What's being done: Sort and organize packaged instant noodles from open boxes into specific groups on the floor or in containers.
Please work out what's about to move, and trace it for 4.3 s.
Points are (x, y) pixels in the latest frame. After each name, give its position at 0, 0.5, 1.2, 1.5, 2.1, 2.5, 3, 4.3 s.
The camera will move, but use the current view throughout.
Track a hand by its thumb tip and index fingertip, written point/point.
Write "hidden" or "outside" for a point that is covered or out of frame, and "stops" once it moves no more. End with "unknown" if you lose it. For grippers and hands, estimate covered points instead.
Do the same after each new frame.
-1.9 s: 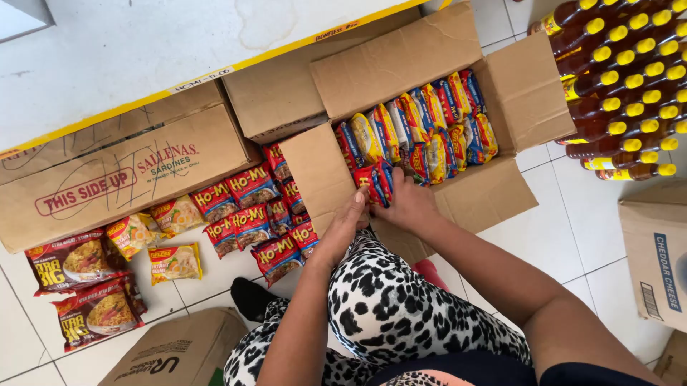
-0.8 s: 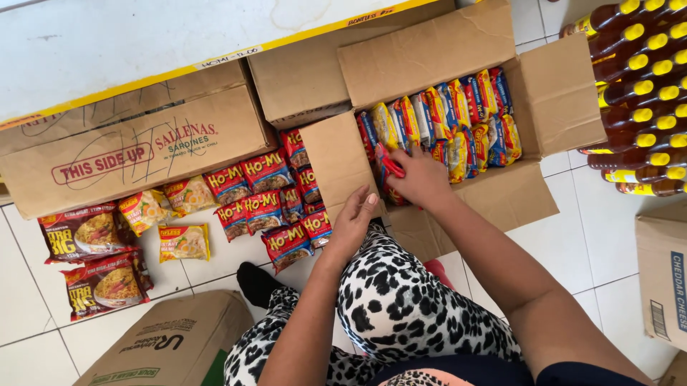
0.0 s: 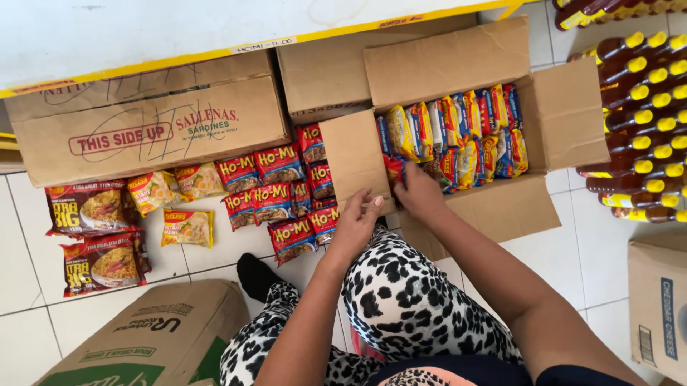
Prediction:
red Ho-Mi noodle packet: (273, 202) (273, 202) (273, 202) (273, 202) (273, 202) hidden hidden (234, 191)
left hand: (379, 200)/(369, 188) (379, 202)/(369, 190) (381, 203)/(369, 195) (371, 202)/(362, 195) (274, 202)/(283, 200) (188, 231)/(199, 224) (201, 223)/(207, 217) (154, 236)/(147, 234)
right hand: (397, 183)/(407, 171) (404, 182)/(414, 169) (410, 191)/(421, 177) (411, 183)/(414, 175) (302, 188)/(302, 187) (273, 192)/(265, 178) (265, 200)/(268, 195) (282, 159)/(283, 140)

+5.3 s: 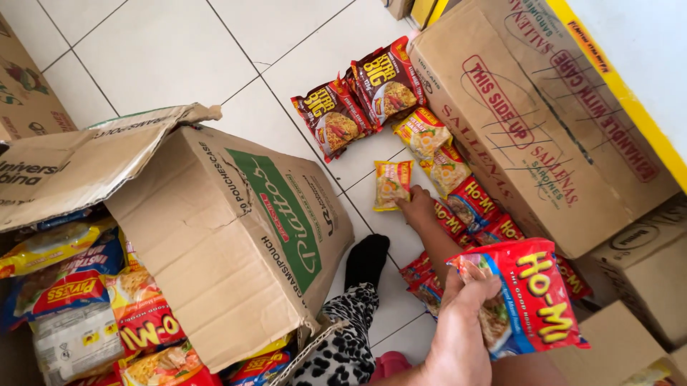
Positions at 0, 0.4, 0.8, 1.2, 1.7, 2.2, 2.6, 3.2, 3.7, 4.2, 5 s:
red Ho-Mi noodle packet: (523, 298) (542, 274) (539, 268) (504, 266) (485, 256) (479, 259) (503, 296) (478, 251) (467, 240) (451, 251) (494, 297)
yellow instant mami packet: (393, 184) (438, 222) (565, 245) (609, 267) (635, 318) (633, 334) outside (610, 289) (616, 287) (580, 318) outside
red Ho-Mi noodle packet: hidden hidden hidden hidden hidden hidden hidden hidden hidden (608, 335) outside
left hand: (490, 285)/(482, 264) (549, 265)/(491, 225) (580, 284)/(569, 265) (581, 295)/(551, 262) (582, 283)/(584, 277) (597, 292)/(609, 288) (626, 312)/(648, 319) (543, 247)/(554, 240) (548, 251)/(546, 237) (570, 298)/(548, 261) outside/(685, 382)
right hand: (396, 200)/(409, 192) (473, 218)/(458, 216) (599, 300)/(580, 268) (599, 326)/(601, 290) outside/(643, 316) (603, 294)/(585, 288) (632, 343)/(646, 305) (531, 253)/(512, 220) (519, 274)/(523, 237) (621, 366)/(621, 324) outside

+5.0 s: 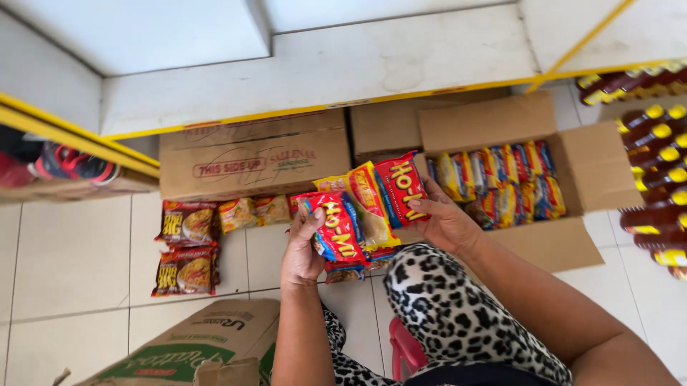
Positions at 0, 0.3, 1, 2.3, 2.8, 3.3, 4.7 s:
red Ho-Mi noodle packet: (335, 228) (417, 224) (508, 261) (454, 220) (454, 220) (452, 204) (443, 215)
yellow instant mami packet: (369, 206) (449, 214) hidden (477, 213) (475, 211) (472, 202) (475, 211)
red Ho-Mi noodle packet: (403, 190) (476, 207) (539, 254) hidden hidden (469, 230) hidden
left hand: (319, 211)/(322, 191) (410, 209)/(407, 193) (515, 244)/(497, 239) (455, 203)/(435, 208) (451, 206)/(435, 205) (451, 190)/(442, 188) (445, 204)/(430, 205)
right hand: (413, 203)/(407, 176) (484, 224)/(478, 193) (543, 267)/(528, 254) (479, 215)/(477, 212) (479, 218)/(489, 198) (476, 221)/(479, 204) (476, 215)/(485, 206)

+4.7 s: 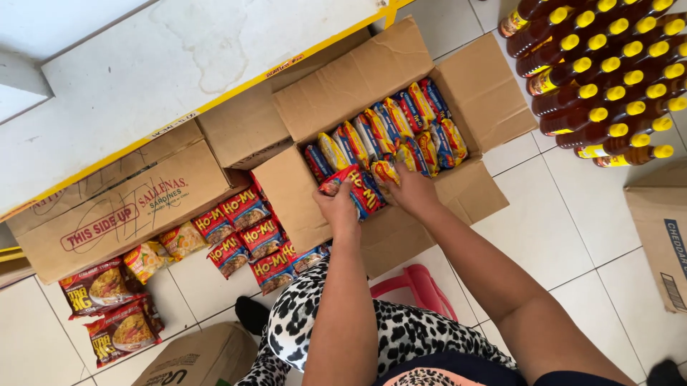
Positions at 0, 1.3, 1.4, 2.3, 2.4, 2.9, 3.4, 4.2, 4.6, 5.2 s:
red Ho-Mi noodle packet: (352, 190) (341, 185) (343, 189) (349, 190) (349, 190) (342, 185) (336, 198) hidden hidden hidden
yellow instant mami packet: (385, 175) (367, 176) (369, 179) hidden hidden hidden hidden hidden hidden hidden
yellow instant mami packet: (147, 261) (147, 261) (147, 261) (147, 261) (147, 261) (147, 261) (147, 261) (147, 261) (147, 261) (121, 240)
left hand: (346, 179)/(330, 185) (336, 179)/(322, 184) (334, 181)/(315, 185) (338, 187)/(314, 187) (334, 189)/(314, 189) (336, 189)/(319, 184) (351, 173)/(340, 168) (168, 267)/(176, 259) (95, 304)/(107, 295) (44, 367)/(48, 354)
right hand: (387, 181)/(396, 163) (375, 188)/(380, 179) (374, 190)/(380, 175) (355, 188)/(364, 171) (355, 188)/(365, 167) (347, 211)/(336, 186) (345, 187)/(337, 179) (274, 250)/(260, 226) (204, 261)/(189, 247) (160, 245)/(148, 234)

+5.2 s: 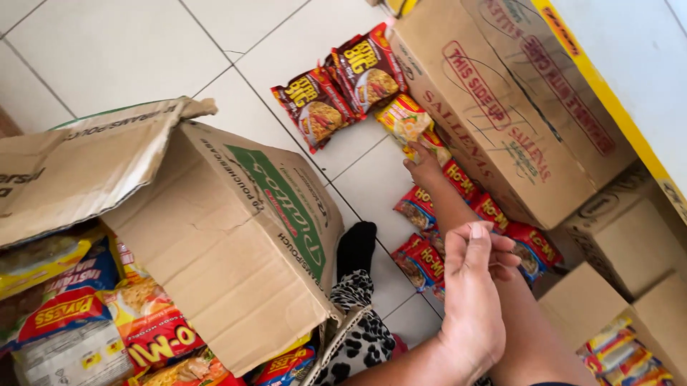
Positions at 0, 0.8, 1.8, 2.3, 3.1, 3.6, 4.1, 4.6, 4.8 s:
yellow instant mami packet: (405, 119) (455, 175) (516, 242) (527, 243) (562, 251) (564, 266) (569, 262) (553, 256) (544, 253)
yellow instant mami packet: (433, 148) (433, 148) (428, 147) (395, 167) (420, 208) (429, 229) (438, 249) (447, 270) (447, 270)
red Ho-Mi noodle packet: (489, 213) hidden hidden hidden hidden hidden hidden hidden (502, 254)
left hand: (472, 229)/(487, 230) (477, 206)/(454, 211) (522, 248)/(503, 218) (527, 251)/(512, 221) (555, 253)/(536, 226) (549, 274)/(549, 248) (553, 268)/(551, 243) (556, 259)/(544, 236) (552, 260)/(541, 241)
right hand: (404, 161)/(410, 143) (494, 197)/(505, 180) (411, 178)/(425, 151) (399, 171)/(409, 145) (426, 215)/(430, 197) (509, 239)/(500, 219) (520, 237)/(515, 219) (488, 250)/(489, 228) (506, 271)/(522, 252)

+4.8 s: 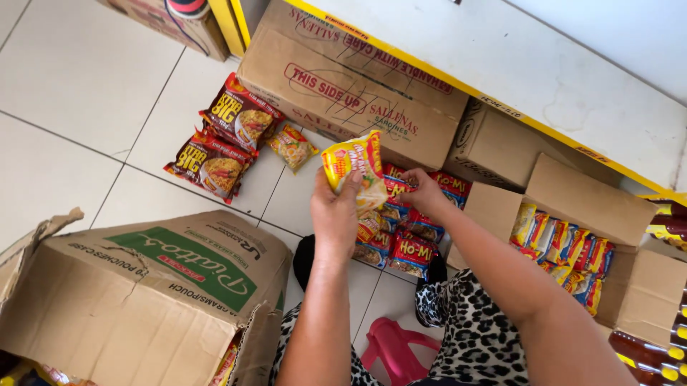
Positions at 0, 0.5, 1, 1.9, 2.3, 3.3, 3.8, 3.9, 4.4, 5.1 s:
yellow instant mami packet: (355, 170) (371, 169) (467, 201) (529, 227) (542, 221) (548, 221) stops
red Ho-Mi noodle packet: (398, 187) (441, 195) (495, 211) (547, 244) (557, 233) (564, 233) (588, 229) (583, 238) stops
left hand: (357, 173)/(349, 163) (372, 165)/(364, 158) (485, 192)/(489, 184) (544, 244)/(531, 224) (557, 258)/(558, 238) (595, 260)/(584, 250) unknown
right hand: (397, 198)/(403, 177) (469, 208)/(466, 194) (533, 237)/(528, 217) (566, 258)/(563, 249) (568, 244)/(565, 238) (541, 246)/(549, 233) (563, 234)/(573, 219) (541, 231)/(546, 216) (437, 262)/(433, 233) (418, 264)/(417, 234)

